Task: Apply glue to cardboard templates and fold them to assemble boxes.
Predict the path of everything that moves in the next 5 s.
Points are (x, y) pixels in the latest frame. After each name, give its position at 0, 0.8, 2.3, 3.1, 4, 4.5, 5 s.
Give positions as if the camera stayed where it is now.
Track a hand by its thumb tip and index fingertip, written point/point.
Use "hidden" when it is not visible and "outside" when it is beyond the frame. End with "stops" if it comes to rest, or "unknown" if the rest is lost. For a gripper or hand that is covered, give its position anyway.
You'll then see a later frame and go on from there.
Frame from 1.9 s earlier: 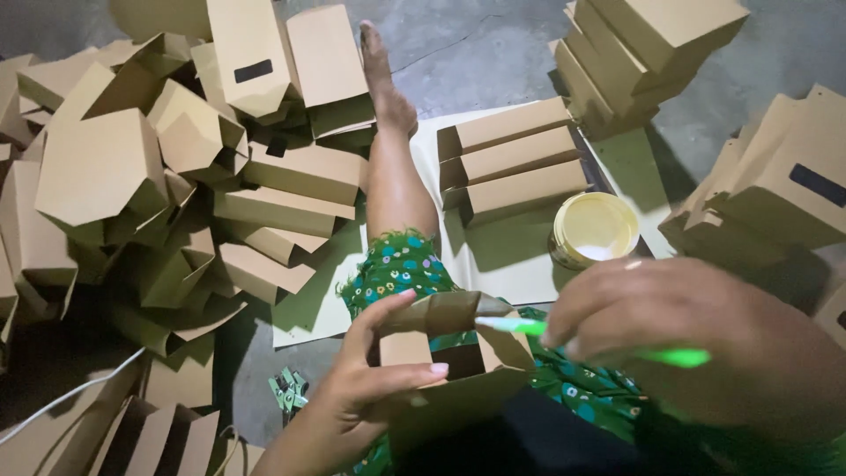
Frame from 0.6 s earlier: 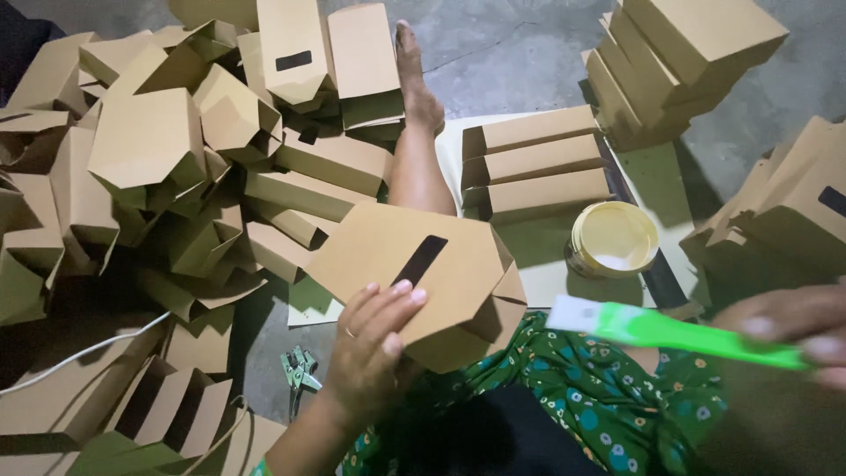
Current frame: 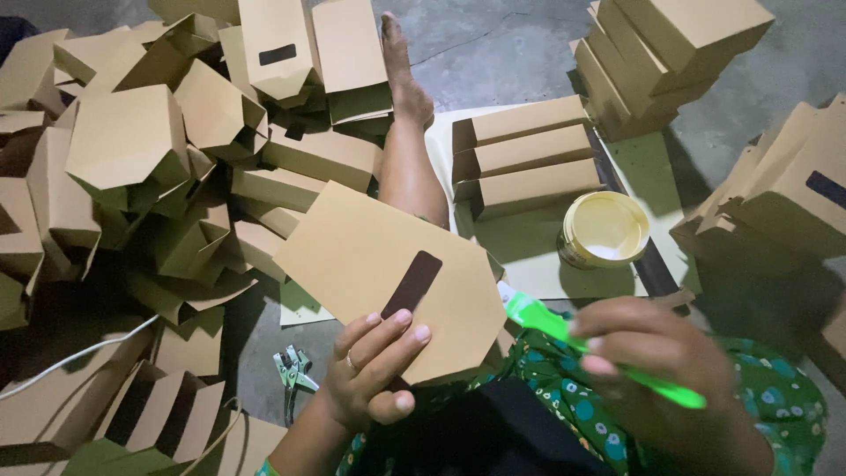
green glue brush: (595, 348) (601, 322) (558, 302) (524, 360) (505, 351) (560, 320) (553, 344)
brown cardboard box with window: (394, 282) (385, 279) (387, 280) (368, 286) (377, 288) stops
left hand: (422, 369)/(408, 389) (415, 363)/(389, 376) (401, 381)/(395, 379) (420, 341)/(419, 339) (439, 343)/(441, 340) (421, 342)/(428, 340) (422, 344)/(428, 342)
right hand: (594, 354)/(595, 351) (626, 342)/(600, 335) (558, 301)/(534, 306) (528, 379)/(516, 374) (507, 356)/(488, 359) (560, 326)/(535, 326) (568, 352)/(545, 348)

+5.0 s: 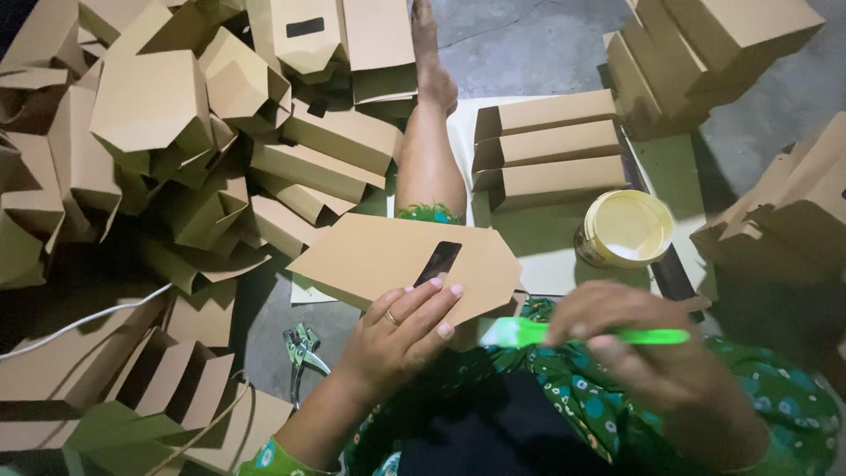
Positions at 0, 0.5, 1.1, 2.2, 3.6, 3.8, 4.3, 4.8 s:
green glue brush: (584, 335) (634, 288) (597, 272) (709, 238) (684, 258) (674, 256) (687, 276) (666, 368)
brown cardboard box with window: (407, 268) (405, 272) (418, 260) (521, 99) (540, 89) stops
brown cardboard box with window: (315, 171) (315, 171) (315, 171) (315, 171) (319, 191) (294, 235) (395, 276) (430, 254)
left hand: (442, 328)/(452, 325) (438, 358)/(446, 358) (452, 348)/(455, 351) (593, 84)/(578, 60) (277, 196)/(246, 185) (253, 229)/(230, 223) (407, 325)/(372, 268) (486, 328)/(485, 327)
right hand: (599, 344)/(575, 338) (635, 292)/(614, 285) (605, 257)/(577, 277) (737, 219)/(722, 226) (733, 237)/(723, 243) (719, 235)/(712, 243) (746, 258)/(726, 267) (720, 398)/(689, 383)

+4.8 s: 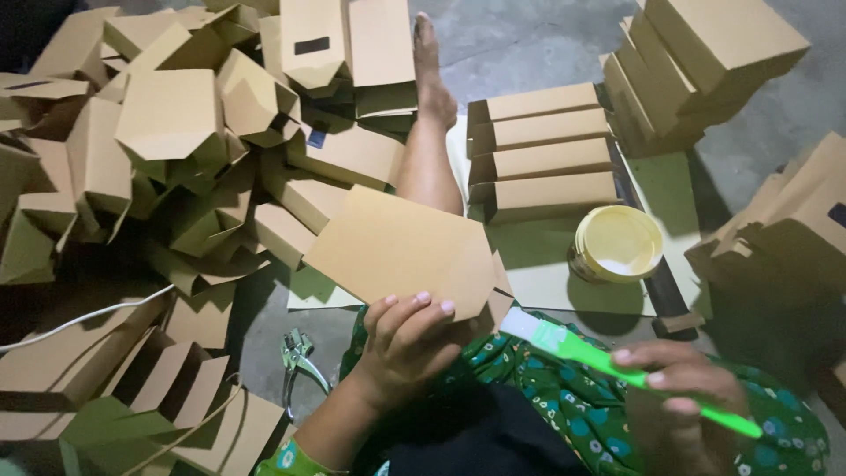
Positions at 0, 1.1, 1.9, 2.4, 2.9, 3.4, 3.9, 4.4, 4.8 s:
green glue brush: (628, 372) (614, 387) (608, 367) (617, 370) (630, 371) (590, 373) (657, 358) (629, 342) (608, 348)
brown cardboard box with window: (407, 258) (416, 260) (422, 271) (428, 275) (430, 273) (433, 275) (432, 276) (435, 277) (423, 268)
left hand: (462, 332)/(456, 330) (473, 344)/(457, 336) (475, 358)/(445, 348) (463, 360)/(439, 347) (467, 352)/(455, 365) (470, 363)/(463, 372) (474, 361)/(459, 371) (472, 353)/(462, 359) (473, 357)/(455, 347)
right hand: (678, 402)/(649, 387) (644, 416)/(619, 404) (635, 386)/(617, 376) (639, 383)/(619, 376) (658, 431)/(627, 388) (614, 429)/(590, 395) (685, 385)/(659, 372) (671, 365)/(665, 356) (626, 369)/(607, 359)

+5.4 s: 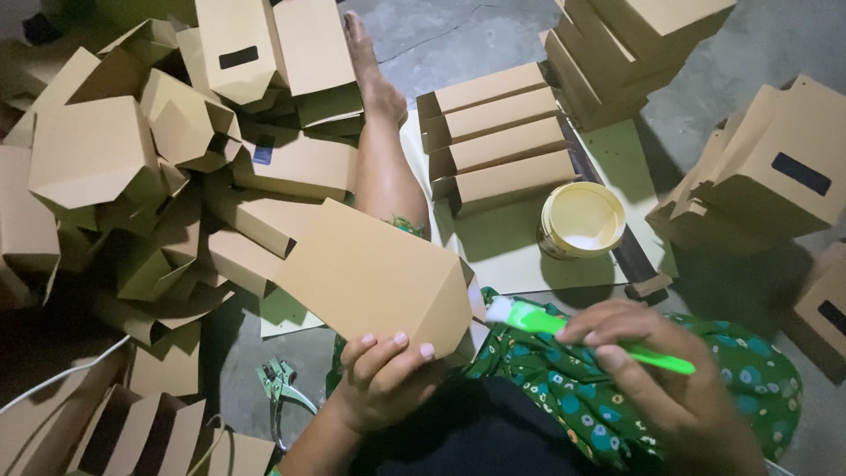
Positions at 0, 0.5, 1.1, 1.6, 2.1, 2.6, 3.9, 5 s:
green glue brush: (588, 338) (550, 355) (638, 211) (595, 211) (612, 305) (556, 359) (559, 363) (564, 307)
brown cardboard box with window: (378, 280) (375, 280) (390, 287) (382, 273) (386, 261) (395, 272) (387, 278) (438, 356)
left hand: (441, 362)/(424, 355) (442, 351)/(435, 355) (429, 348)/(436, 337) (403, 320)/(401, 296) (425, 320)/(432, 304) (443, 338)/(449, 325) (439, 347)/(447, 334) (405, 421)/(416, 320)
right hand: (597, 353)/(574, 348) (575, 372)/(554, 369) (645, 223)/(633, 212) (596, 216)/(591, 212) (642, 302)/(628, 294) (568, 366)/(553, 359) (567, 369)/(549, 366) (564, 338)/(544, 334)

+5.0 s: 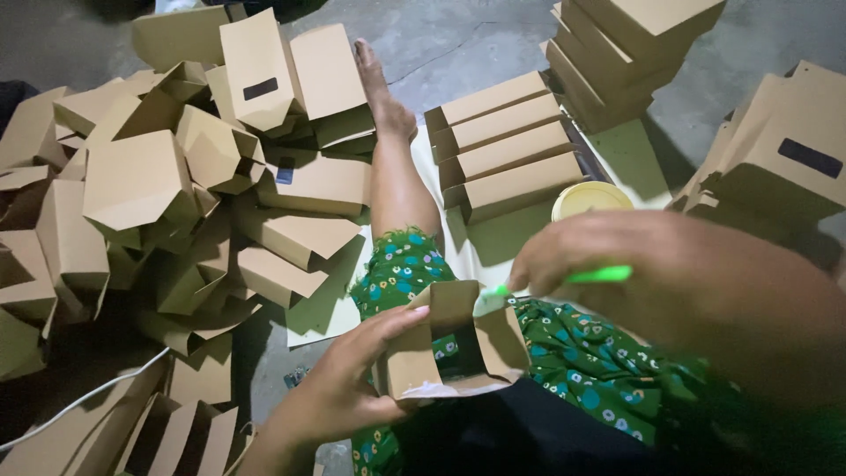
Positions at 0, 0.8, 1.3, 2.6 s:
green glue brush: (555, 282) (615, 257) (570, 303) (589, 302)
brown cardboard box with window: (449, 344) (475, 360) (477, 369) (456, 369)
left hand: (421, 406)/(427, 311) (475, 371)/(469, 239) (488, 364)/(488, 243) (462, 364)/(464, 250)
right hand: (558, 310)/(538, 307) (625, 267)/(599, 257) (584, 320)/(562, 303) (599, 333)/(575, 304)

